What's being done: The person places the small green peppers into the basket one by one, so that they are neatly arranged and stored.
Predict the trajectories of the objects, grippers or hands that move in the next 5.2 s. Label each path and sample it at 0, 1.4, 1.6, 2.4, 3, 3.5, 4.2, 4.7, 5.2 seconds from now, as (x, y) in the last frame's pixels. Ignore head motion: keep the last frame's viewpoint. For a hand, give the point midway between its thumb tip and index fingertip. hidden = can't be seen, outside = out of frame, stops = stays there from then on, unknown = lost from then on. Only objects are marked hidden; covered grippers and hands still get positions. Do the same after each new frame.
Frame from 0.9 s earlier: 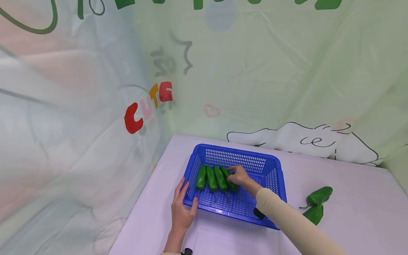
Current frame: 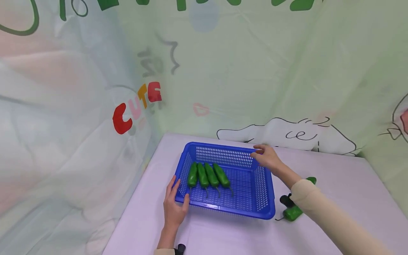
small green pepper: (294, 212) (294, 212) (295, 210) (296, 207) (285, 174) (235, 183) (234, 184) (234, 186) (233, 181)
right hand: (262, 151) (316, 192) (312, 196) (314, 191) (302, 161) (271, 153) (249, 167) (246, 171) (243, 169)

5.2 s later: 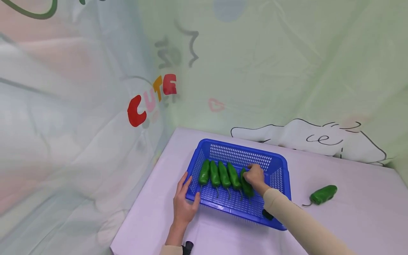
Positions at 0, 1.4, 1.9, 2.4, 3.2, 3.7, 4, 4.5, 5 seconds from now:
small green pepper: (323, 194) (323, 194) (323, 194) (323, 194) (323, 193) (315, 176) (297, 169) (289, 166) (267, 172)
right hand: (257, 171) (316, 159) (342, 174) (334, 185) (334, 187) (325, 169) (306, 163) (298, 159) (275, 165)

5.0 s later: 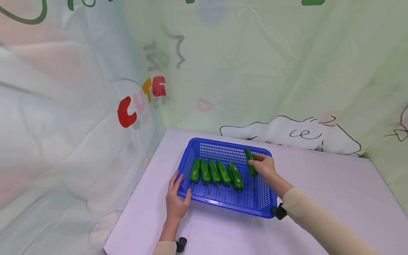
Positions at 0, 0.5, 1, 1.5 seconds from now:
small green pepper: (251, 163) (249, 174) (252, 170) (250, 176)
right hand: (261, 159) (258, 169) (260, 165) (259, 171)

